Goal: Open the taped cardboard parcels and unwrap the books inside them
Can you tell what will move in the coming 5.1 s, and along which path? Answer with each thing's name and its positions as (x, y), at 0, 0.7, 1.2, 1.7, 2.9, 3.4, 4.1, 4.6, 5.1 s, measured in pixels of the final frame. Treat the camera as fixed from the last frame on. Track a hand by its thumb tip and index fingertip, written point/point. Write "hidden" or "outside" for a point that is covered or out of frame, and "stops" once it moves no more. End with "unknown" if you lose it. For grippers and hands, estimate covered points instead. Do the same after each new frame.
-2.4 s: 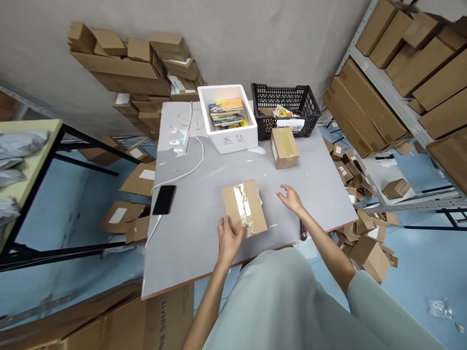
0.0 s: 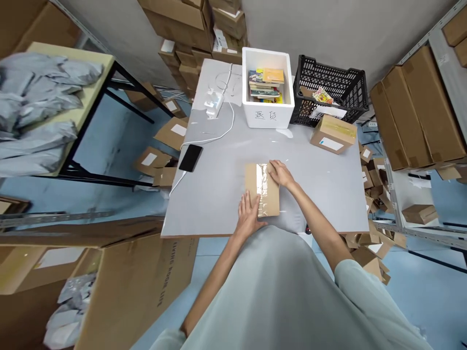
cardboard parcel with clear tape: (262, 190) (266, 202) (269, 195) (270, 197) (270, 191) (272, 201) stops
left hand: (265, 221)/(258, 194) (238, 195)/(242, 188) (241, 204)/(242, 200) (251, 214)/(247, 206) (251, 199)/(250, 196) (252, 207)/(250, 204) (270, 200)/(265, 188) stops
right hand: (270, 171)/(269, 161) (292, 216)/(292, 215) (298, 204)/(296, 203) (291, 211)/(292, 201) unknown

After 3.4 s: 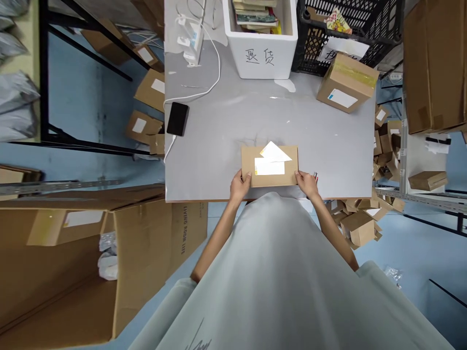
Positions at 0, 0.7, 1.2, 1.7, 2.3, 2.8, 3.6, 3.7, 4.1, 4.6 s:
white paper label: (275, 152) (271, 151) (271, 151) (276, 149) (304, 148) (281, 171) (279, 174) (280, 175) (274, 174) (278, 171)
left hand: (250, 173)/(247, 169) (268, 164)/(262, 152) (268, 165)/(261, 152) (265, 165)/(261, 153) (268, 164)/(264, 154) (273, 164)/(270, 165) (277, 175)/(274, 171) (280, 179)/(278, 170) (274, 174)/(278, 169) (279, 173)/(275, 157)
right hand: (296, 171)/(295, 180) (272, 162)/(269, 162) (273, 159)/(270, 160) (281, 150)/(281, 154) (312, 148)/(312, 153) (291, 164)/(291, 168) (286, 171)/(287, 166) (284, 171)/(286, 167) (279, 171)/(280, 171) (286, 170)/(288, 169)

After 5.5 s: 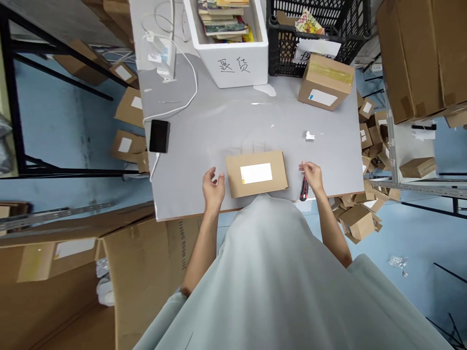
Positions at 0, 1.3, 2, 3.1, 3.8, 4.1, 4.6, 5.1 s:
cardboard parcel with clear tape: (256, 173) (257, 168) (258, 168) (261, 173) (256, 163) (256, 161) (260, 174) (260, 174)
left hand: (224, 172)/(219, 168) (230, 171)/(229, 171) (250, 188)/(237, 176) (234, 183)/(235, 183) (224, 169)/(223, 166) (228, 172)/(227, 172) (227, 175)/(231, 174) (221, 171)/(227, 166)
right hand: (301, 161)/(299, 167) (284, 159)/(285, 155) (276, 181)/(280, 166) (283, 181)/(288, 173) (285, 164)/(288, 157) (286, 166)/(287, 165) (287, 166)/(290, 163) (282, 187)/(284, 174)

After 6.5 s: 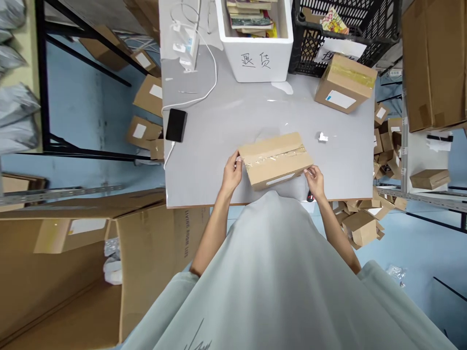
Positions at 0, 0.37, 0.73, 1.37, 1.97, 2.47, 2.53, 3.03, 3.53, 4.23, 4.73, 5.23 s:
cardboard parcel with clear tape: (275, 160) (268, 168) (268, 170) (268, 170) (262, 172) (262, 172) (262, 172) (265, 171) (270, 171) (268, 171) (270, 170) (273, 167)
red and black utility knife: (311, 193) (311, 193) (310, 188) (235, 162) (62, 171) (36, 175) (32, 175) (144, 183) (301, 180) (346, 170) (346, 173) (340, 177)
left hand: (243, 156)/(243, 150) (238, 161)/(238, 156) (251, 174)/(242, 158) (245, 177)/(243, 161) (245, 180)/(245, 163) (245, 180)/(245, 163) (246, 179)/(245, 162) (244, 178)/(243, 161) (247, 177)/(241, 161) (274, 189)/(275, 172) (275, 189)/(273, 175) (281, 170)/(289, 152)
right hand: (304, 169)/(305, 168) (306, 184)/(310, 181) (311, 186)/(316, 184) (297, 167)/(299, 163) (249, 178)/(256, 174) (248, 177)/(255, 174) (250, 176)/(255, 174) (265, 173)/(268, 170) (312, 174)/(314, 174) (300, 174)/(300, 180) (303, 177)/(298, 179) (304, 181)/(299, 185)

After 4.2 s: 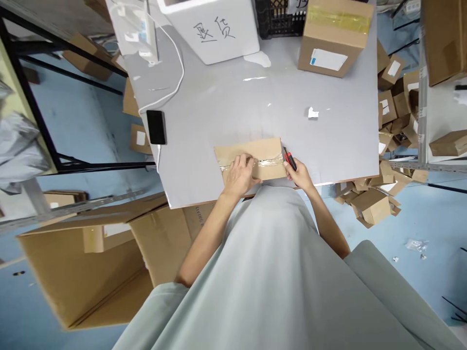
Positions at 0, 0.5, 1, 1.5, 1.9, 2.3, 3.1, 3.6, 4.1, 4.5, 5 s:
cardboard parcel with clear tape: (250, 162) (252, 160) (254, 157) (255, 160) (254, 160) (253, 161) (252, 163) (264, 163) (239, 169) (228, 170) (230, 171)
red and black utility knife: (290, 160) (293, 165) (293, 169) (292, 169) (290, 165) (291, 169) (292, 167) (303, 175) (280, 177) (270, 171) (268, 177)
left hand: (261, 180)/(258, 162) (261, 180)/(256, 166) (265, 159)/(271, 138) (263, 162)/(271, 141) (265, 163)/(274, 145) (269, 162)/(274, 144) (271, 162)/(276, 145) (248, 159)/(253, 140) (209, 167)/(211, 153) (232, 149)/(231, 131) (251, 151)/(259, 142)
right hand: (283, 161)/(287, 168) (288, 164)/(286, 167) (290, 168)/(287, 173) (288, 166)/(282, 161) (288, 164)/(282, 158) (288, 168)/(281, 163) (288, 163)/(285, 164) (302, 160)/(300, 165) (269, 174)/(276, 176) (261, 174)/(265, 174) (264, 181)/(263, 169)

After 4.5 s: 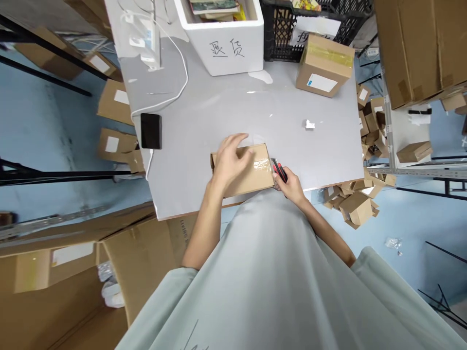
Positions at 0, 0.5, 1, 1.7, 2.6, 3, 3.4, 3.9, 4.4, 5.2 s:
cardboard parcel with clear tape: (244, 170) (244, 172) (243, 175) (242, 175) (242, 173) (242, 173) (245, 173) (251, 169) (268, 166) (266, 162)
red and black utility knife: (281, 172) (281, 177) (278, 173) (277, 178) (275, 173) (273, 172) (276, 179) (300, 180) (300, 169) (304, 166)
left hand: (250, 151)/(249, 135) (265, 153)/(270, 146) (269, 152)/(270, 148) (269, 153)/(271, 149) (269, 152)/(269, 148) (268, 152)/(269, 149) (270, 153)/(270, 150) (277, 188)/(274, 147) (285, 185)/(287, 138) (246, 176)/(235, 160)
right hand: (274, 174)/(275, 175) (278, 180)/(275, 170) (277, 177)/(274, 169) (279, 191)/(282, 174) (281, 186)/(280, 169) (275, 183)/(274, 170) (282, 192)/(280, 180) (298, 177)/(295, 177) (298, 162)/(296, 164) (302, 166)/(300, 168)

